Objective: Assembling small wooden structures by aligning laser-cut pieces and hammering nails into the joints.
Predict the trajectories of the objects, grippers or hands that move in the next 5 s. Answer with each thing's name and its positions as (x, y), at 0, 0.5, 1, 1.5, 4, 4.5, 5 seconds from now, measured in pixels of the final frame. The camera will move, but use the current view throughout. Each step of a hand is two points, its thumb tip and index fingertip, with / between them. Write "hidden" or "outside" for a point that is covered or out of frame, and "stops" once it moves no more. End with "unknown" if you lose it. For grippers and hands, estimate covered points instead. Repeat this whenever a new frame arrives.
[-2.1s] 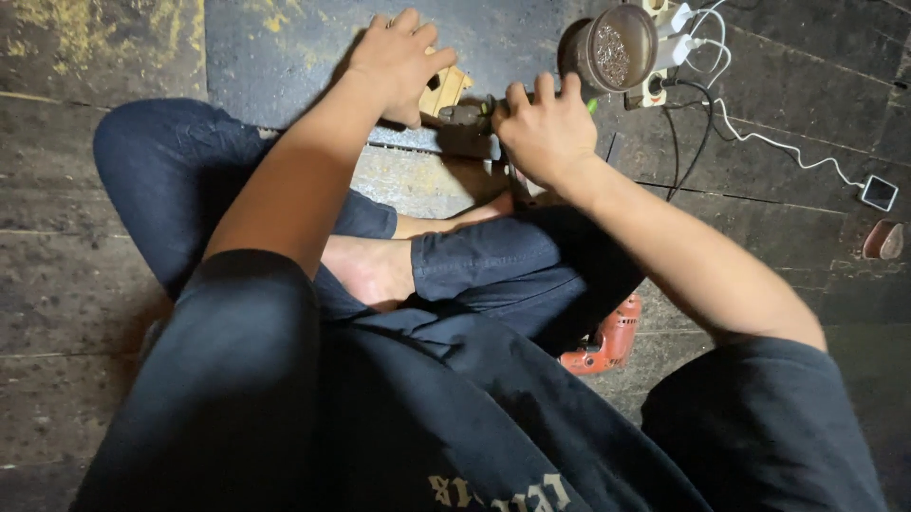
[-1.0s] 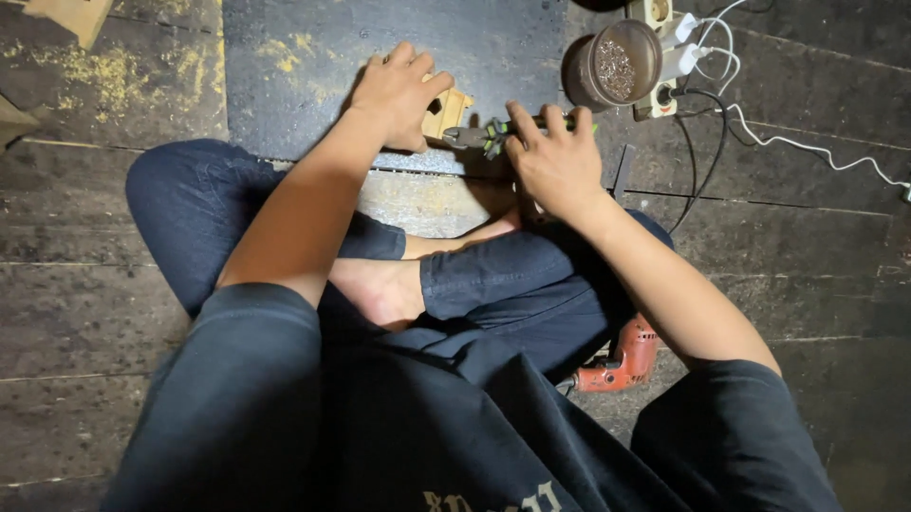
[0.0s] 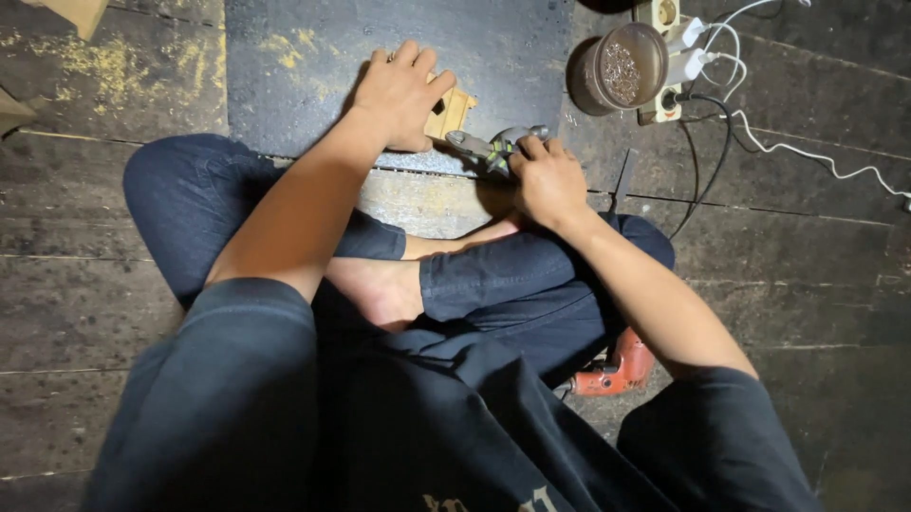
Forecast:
small wooden structure with keyhole cutout: (446, 111) (441, 99) (439, 98) (440, 100) (426, 85) (428, 90) (438, 86)
green and black pliers: (498, 149) (680, 61) (639, 186) (697, 172) stops
left hand: (420, 135)/(438, 79) (428, 131)/(435, 68) (440, 127)/(427, 64) (439, 130)/(440, 62) (437, 120)/(419, 57) (433, 125)/(423, 63) (446, 118)/(431, 56)
right hand: (527, 180)/(520, 161) (628, 124)/(622, 113) (628, 211)/(629, 202) (624, 84)/(624, 76) unknown

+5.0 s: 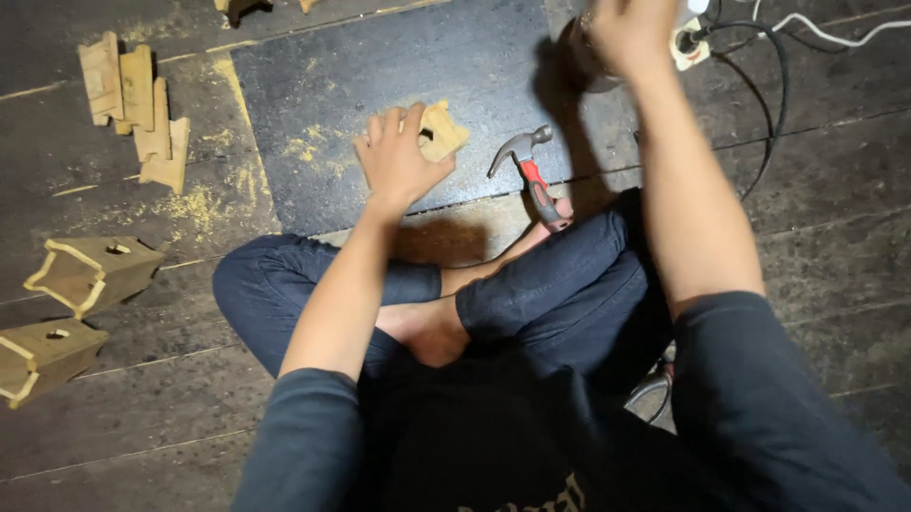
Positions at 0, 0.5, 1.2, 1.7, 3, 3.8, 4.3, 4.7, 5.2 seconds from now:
claw hammer with red and black handle: (531, 172) (531, 172) (531, 172) (531, 172) (527, 152) (471, 157) (483, 146) (496, 131) (495, 162)

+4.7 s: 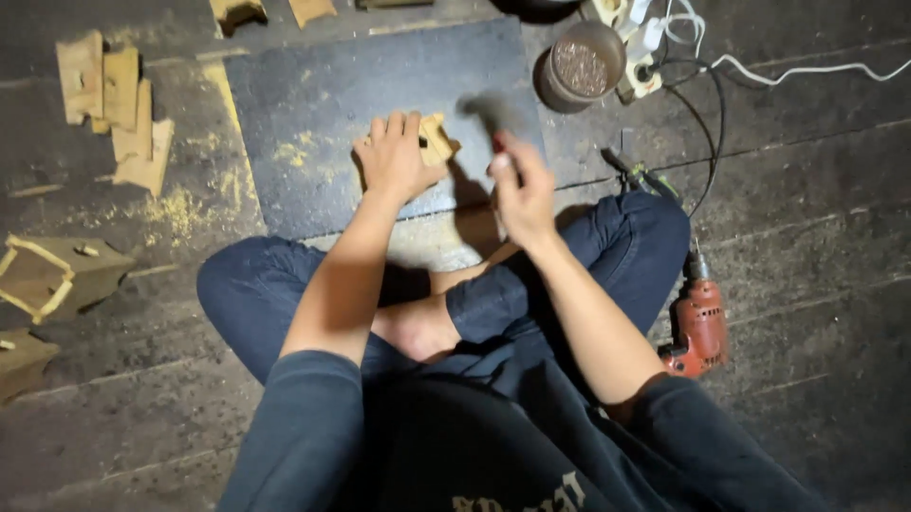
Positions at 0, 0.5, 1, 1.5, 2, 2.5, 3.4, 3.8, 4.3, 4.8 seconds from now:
small wooden structure with keyhole cutout: (430, 141) (435, 149) (432, 137) (430, 144) (430, 141) (410, 148) (432, 156) (437, 158) (442, 159) (447, 156)
claw hammer with red and black handle: (500, 141) (492, 172) (516, 142) (485, 167) (509, 154) (572, 181) (573, 189) stops
left hand: (447, 173)/(418, 125) (439, 171)/(415, 119) (447, 170)/(417, 121) (442, 171)/(416, 122) (432, 180)/(420, 126) (438, 169)/(382, 122) (422, 195)/(403, 159) (420, 197)/(410, 162) (448, 189)/(434, 132) (451, 185)/(462, 142)
right hand: (498, 166)/(494, 149) (490, 177)/(491, 155) (510, 167)/(506, 147) (489, 179)/(484, 158) (515, 172)/(509, 164) (584, 185)/(587, 170) (576, 103)/(585, 94) (579, 92)/(588, 84) (594, 84)/(583, 66) (587, 74)/(592, 68)

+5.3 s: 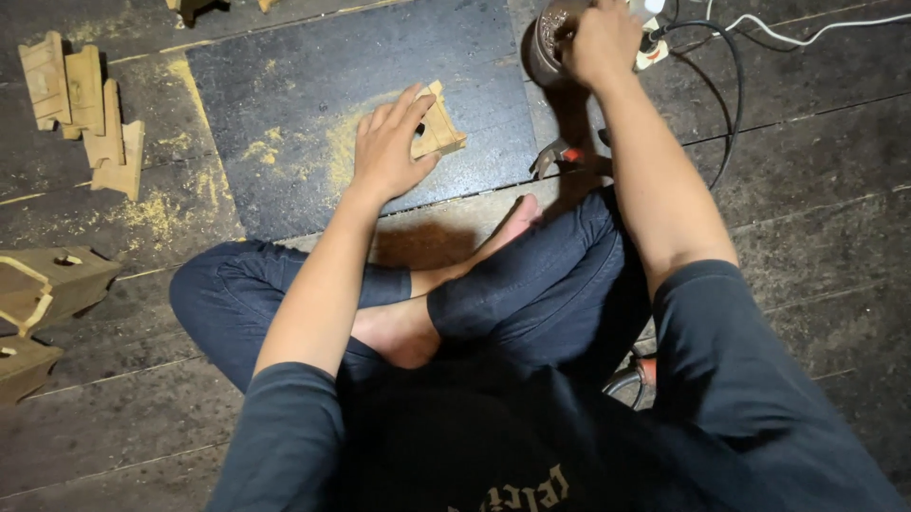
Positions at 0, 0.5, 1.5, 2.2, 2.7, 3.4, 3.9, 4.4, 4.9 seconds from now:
left hand: (432, 159)/(428, 99) (439, 168)/(445, 108) (442, 169)/(445, 111) (444, 170)/(447, 112) (445, 170)/(448, 110) (454, 163)/(446, 113) (459, 159)/(443, 120) (452, 162)/(446, 109) (453, 161)/(447, 110)
right hand: (568, 45)/(573, 34) (570, 38)/(572, 24) (572, 21)/(576, 12) (577, 20)/(581, 5) (566, 11)/(570, 5) (464, 128)/(439, 101) (467, 139)/(453, 117) (469, 146)/(449, 130) (460, 148)/(448, 142)

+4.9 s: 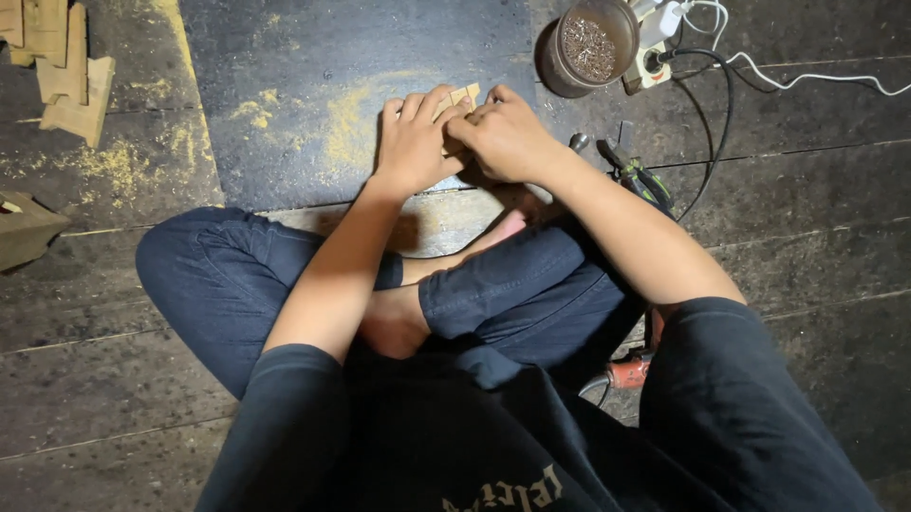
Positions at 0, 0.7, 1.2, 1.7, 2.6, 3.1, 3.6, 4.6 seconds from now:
small wooden structure with keyhole cutout: (450, 119) (454, 118) (457, 121) (457, 118) (457, 121) (458, 121) (460, 113) (465, 106)
claw hammer with red and black handle: (581, 151) (583, 161) (575, 151) (590, 74) (551, 128) (519, 144) (501, 148) (502, 146)
right hand: (476, 144)/(466, 135) (592, 188)/(584, 166) (583, 164)/(582, 148) (582, 104)/(581, 75) (553, 158)/(555, 117) (524, 172)/(526, 143) (514, 179)/(511, 158) (508, 173)/(507, 162)

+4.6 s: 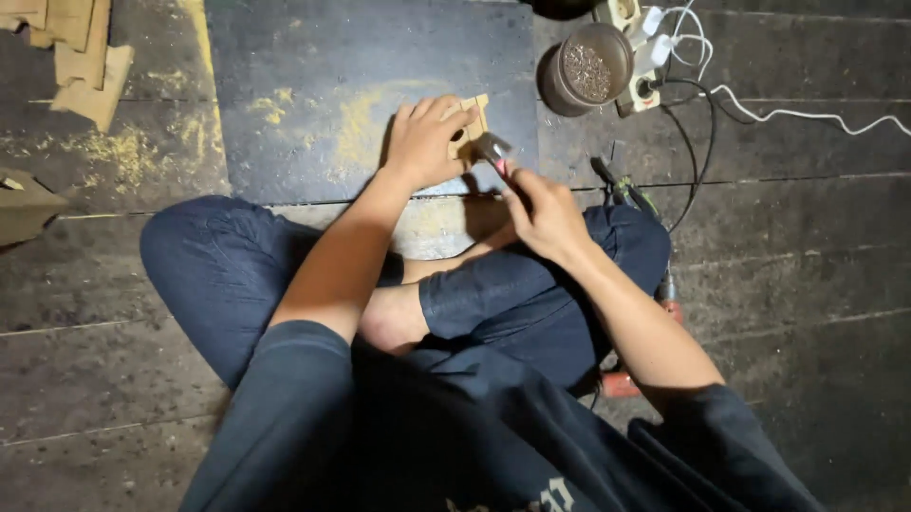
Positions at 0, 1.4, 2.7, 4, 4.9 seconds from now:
small wooden structure with keyhole cutout: (463, 131) (465, 135) (457, 138) (456, 148) (456, 148)
claw hammer with red and black handle: (504, 168) (524, 176) (551, 147) (564, 184) (564, 184)
left hand: (465, 173)/(470, 123) (466, 165)/(474, 115) (457, 178)/(453, 122) (432, 188)/(421, 147) (438, 185)/(421, 156)
right hand: (506, 194)/(506, 183) (516, 196)/(519, 176) (543, 179)/(553, 165) (610, 90)/(615, 80) (600, 94)/(596, 81)

